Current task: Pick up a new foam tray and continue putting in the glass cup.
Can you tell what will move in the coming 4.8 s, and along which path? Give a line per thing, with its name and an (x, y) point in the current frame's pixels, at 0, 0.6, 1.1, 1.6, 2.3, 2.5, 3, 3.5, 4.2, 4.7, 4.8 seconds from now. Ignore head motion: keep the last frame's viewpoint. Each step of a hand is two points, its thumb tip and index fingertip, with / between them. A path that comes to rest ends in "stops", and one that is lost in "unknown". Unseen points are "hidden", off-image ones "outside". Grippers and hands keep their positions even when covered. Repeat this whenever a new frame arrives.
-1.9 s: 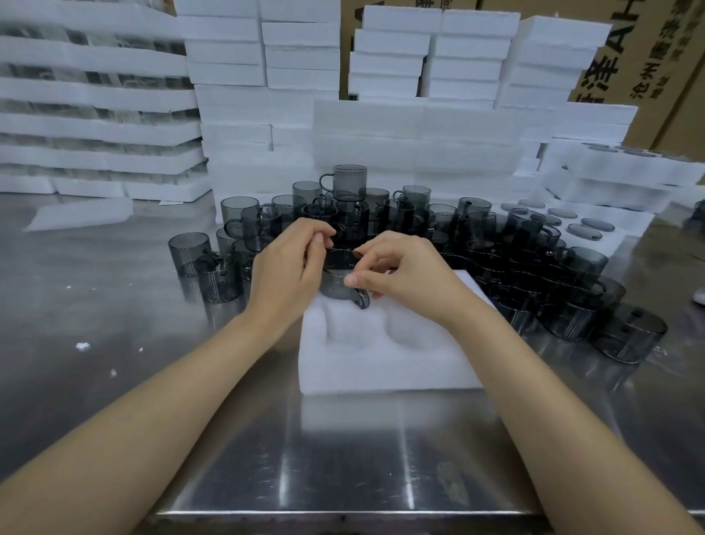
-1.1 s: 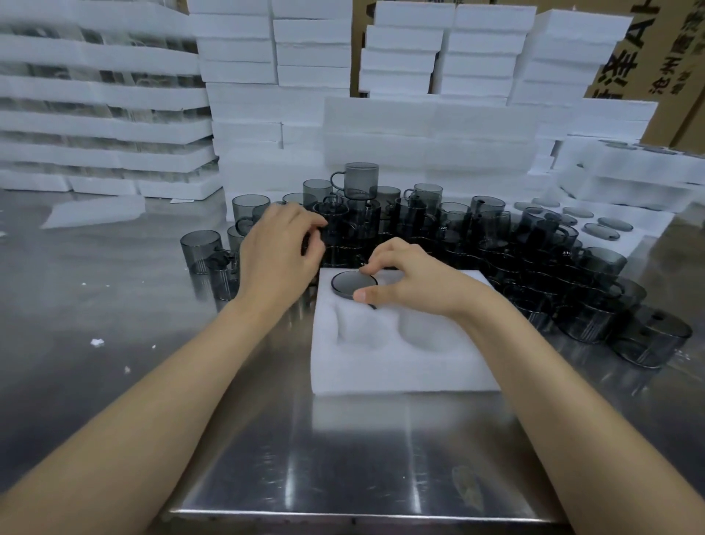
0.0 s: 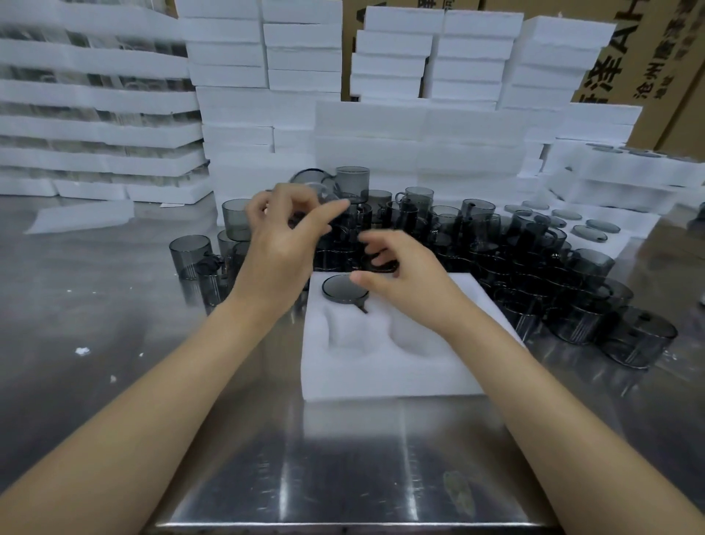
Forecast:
smoky glass cup: (313, 192) (386, 223) (376, 234) (420, 250) (397, 283) stops
smoky glass cup: (238, 216) (238, 216) (238, 216) (238, 216) (238, 216) (246, 219) (244, 224) (293, 178) (439, 221) (459, 276) (459, 277)
left hand: (347, 218)/(351, 215) (353, 235)/(344, 186) (353, 260)/(355, 219) (299, 246)/(344, 217) (243, 233)/(227, 198) (247, 235)/(234, 203) (231, 243)/(234, 213) (281, 204)/(292, 190) (328, 234)/(357, 205) (323, 246)/(346, 206) (322, 246)/(345, 208)
right hand: (350, 272)/(355, 234) (370, 246)/(398, 188) (371, 261)/(371, 199) (409, 247)/(408, 209) (375, 295)/(370, 253) (374, 297)/(370, 261) (371, 296)/(371, 263) (379, 267)/(395, 206) (424, 226)/(442, 168) (445, 268)/(434, 241) (446, 270)/(435, 247)

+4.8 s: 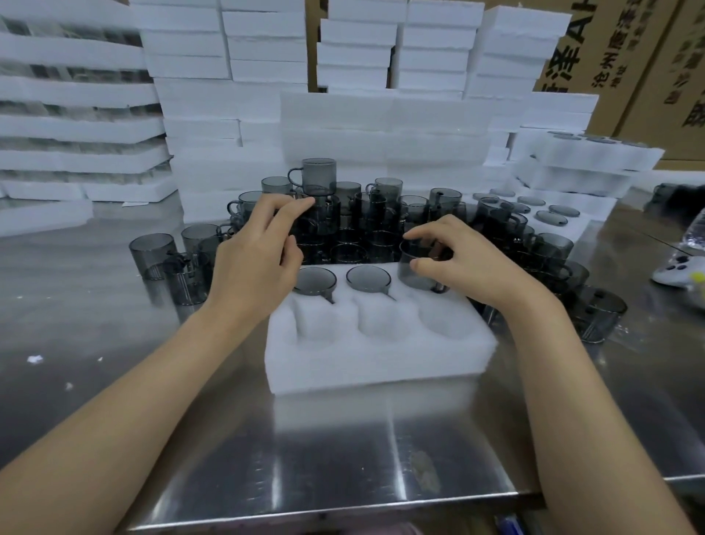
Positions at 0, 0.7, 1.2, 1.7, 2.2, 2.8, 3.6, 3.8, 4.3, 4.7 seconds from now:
smoky glass cup: (422, 264) (422, 264) hidden hidden hidden hidden (419, 278) stops
smoky glass cup: hidden hidden hidden (255, 266) (252, 248) (332, 237) (314, 310) (315, 312) (313, 320) (315, 325)
left hand: (287, 238)/(308, 199) (281, 239)/(300, 216) (246, 241)/(248, 231) (263, 248)/(250, 254) (256, 232)/(262, 234) (323, 237)/(327, 225) (235, 197)/(255, 192) (230, 226)/(242, 220) (236, 258)/(219, 249) (236, 270)/(221, 256)
right hand: (412, 258)/(401, 236) (410, 240)/(397, 221) (370, 283)/(370, 251) (370, 284)/(367, 252) (370, 284)/(367, 253) (331, 278)/(337, 197) (310, 321)/(332, 317) (309, 329)/(298, 276) (305, 344)/(302, 307) (307, 343)/(304, 315)

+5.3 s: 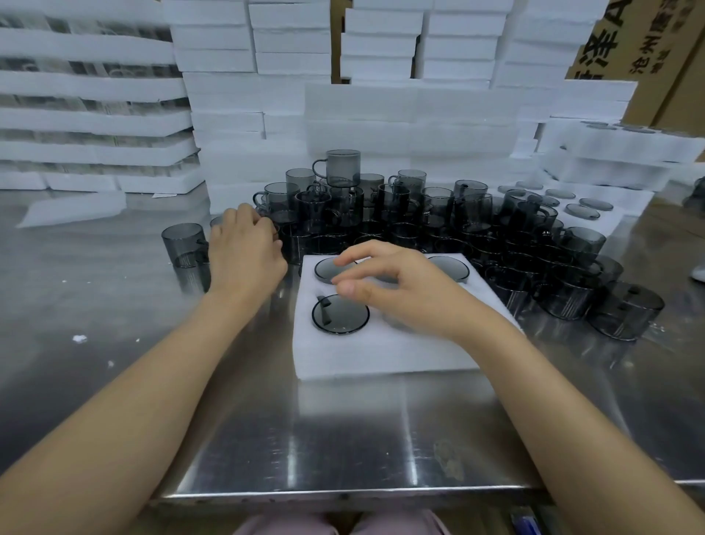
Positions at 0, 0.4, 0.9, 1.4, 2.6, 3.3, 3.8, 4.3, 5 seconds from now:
smoky glass cup: (260, 245) (285, 212) (371, 225) (389, 228) (403, 308) (399, 302) stops
smoky glass cup: (213, 268) (213, 268) (213, 268) (213, 268) (215, 268) (219, 268) (246, 236) (351, 209) (424, 206)
left hand: (270, 239)/(262, 236) (282, 211)/(275, 205) (345, 224)/(356, 224) (319, 208)/(319, 191) (256, 253)/(236, 241) (250, 269)/(235, 249) (259, 227)/(256, 194) (361, 235)/(368, 207) (358, 234)/(340, 175)
right hand: (336, 286)/(328, 289) (375, 237)/(358, 240) (355, 258)/(372, 187) (377, 233)/(404, 188) (362, 283)/(343, 260) (340, 300)/(339, 249) (365, 222)/(345, 212) (356, 264)/(367, 195) (434, 197)/(428, 171)

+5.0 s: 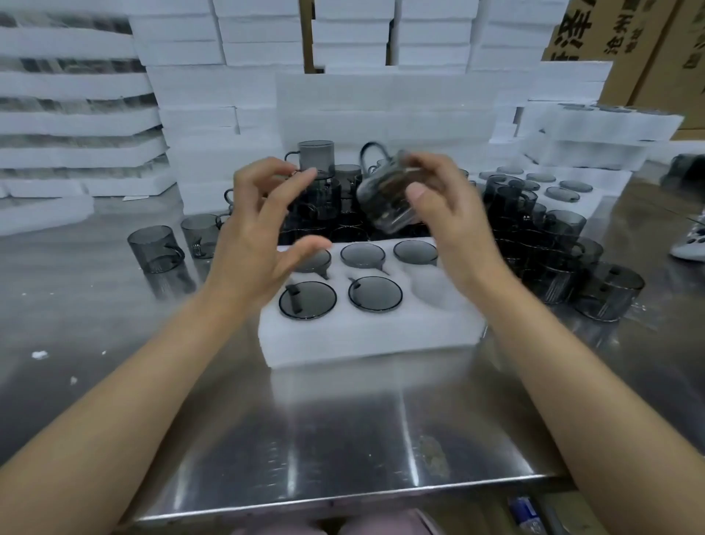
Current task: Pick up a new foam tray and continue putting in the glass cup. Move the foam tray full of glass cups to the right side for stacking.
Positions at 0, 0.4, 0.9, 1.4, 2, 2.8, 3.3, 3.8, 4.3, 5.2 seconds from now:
white six-hole foam tray: (371, 299) (371, 299) (371, 299) (371, 299) (371, 299) (376, 300) (365, 269) (367, 213) (577, 70) (547, 162)
smoky glass cup: (312, 260) (312, 260) (312, 260) (312, 260) (312, 260) (308, 257) (290, 222) (280, 187) (550, 13) (526, 137)
smoky glass cup: (362, 256) (362, 256) (362, 256) (362, 256) (362, 256) (365, 252) (358, 216) (346, 160) (603, 27) (558, 142)
smoky glass cup: (415, 253) (415, 253) (415, 253) (415, 253) (415, 253) (420, 243) (427, 205) (419, 120) (663, 42) (595, 147)
smoky glass cup: (307, 300) (307, 300) (307, 300) (307, 300) (307, 300) (311, 300) (292, 276) (313, 245) (524, 32) (510, 140)
smoky glass cup: (376, 293) (376, 293) (376, 293) (376, 293) (376, 293) (377, 298) (368, 277) (374, 233) (578, 56) (544, 151)
smoky glass cup: (391, 194) (431, 254) (438, 275) (439, 283) (439, 288) (441, 292) (441, 272) (442, 204) (645, 69) (584, 155)
left hand: (331, 228)/(308, 166) (287, 211)/(295, 199) (278, 212)/(296, 212) (268, 213)/(294, 217) (262, 226)/(272, 226) (300, 264)/(241, 221) (278, 220)/(217, 176) (254, 185)/(259, 173) (318, 239)/(323, 230) (325, 229)/(330, 248)
right hand: (406, 185)/(400, 158) (427, 234)/(409, 228) (437, 266)/(416, 252) (432, 289)/(404, 261) (432, 304)/(402, 264) (425, 306)/(412, 283) (415, 228)/(416, 196) (449, 186)/(429, 167) (655, 75)/(643, 80) (583, 154)/(602, 166)

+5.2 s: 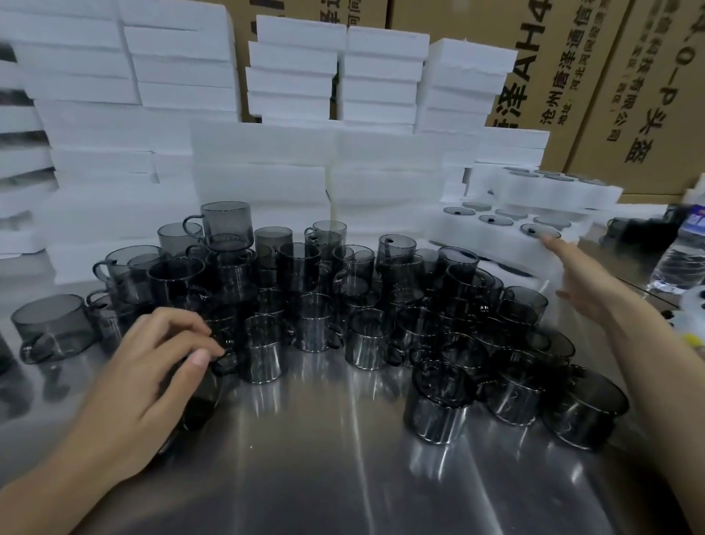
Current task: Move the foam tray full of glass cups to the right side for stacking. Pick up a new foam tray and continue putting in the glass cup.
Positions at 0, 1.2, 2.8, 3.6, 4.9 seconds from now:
white six-hole foam tray: (391, 149) (384, 143) hidden (226, 479) (240, 464)
smoky glass cup: (185, 394) (182, 377) hidden (44, 293) (126, 373)
left hand: (205, 341)/(228, 355) (169, 328)/(215, 340) (198, 401)/(179, 433) (34, 269)/outside (177, 359)/(132, 346)
right hand: (538, 228)/(555, 236) (343, 156)/(348, 125) unknown

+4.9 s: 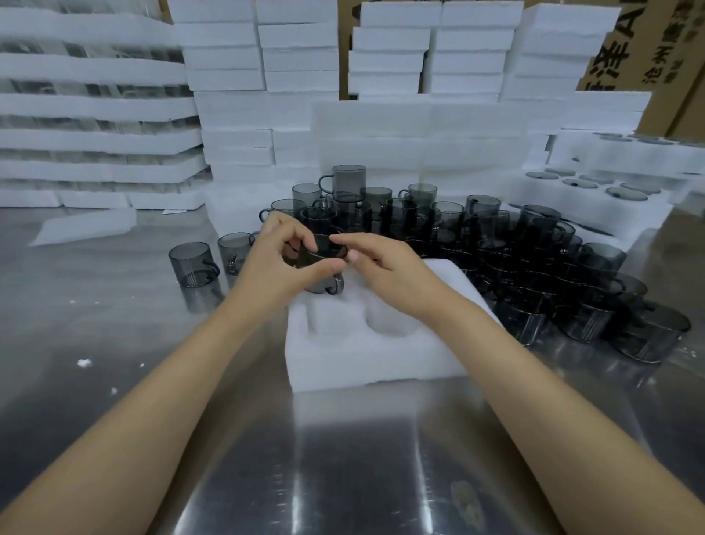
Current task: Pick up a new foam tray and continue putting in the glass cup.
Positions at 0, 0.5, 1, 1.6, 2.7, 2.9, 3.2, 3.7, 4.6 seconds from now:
smoky glass cup: (322, 266) (323, 275) (323, 278) (322, 278) (329, 280) stops
smoky glass cup: hidden hidden hidden hidden (337, 225) (349, 227) (341, 217) (350, 237) (380, 262)
left hand: (345, 262)/(318, 253) (336, 258)/(305, 274) (337, 272)/(334, 262) (309, 236)/(316, 234) (330, 236)/(337, 232) (338, 236)/(348, 228) (339, 248)/(313, 175) (348, 263)/(343, 202) (327, 275)/(348, 237)
right hand: (348, 253)/(329, 237) (333, 271)/(330, 273) (335, 279)/(327, 285) (335, 281)/(327, 294) (362, 236)/(359, 197) (354, 245)/(345, 223) (359, 235)/(350, 221) (351, 223)/(347, 221) (382, 247)/(376, 255)

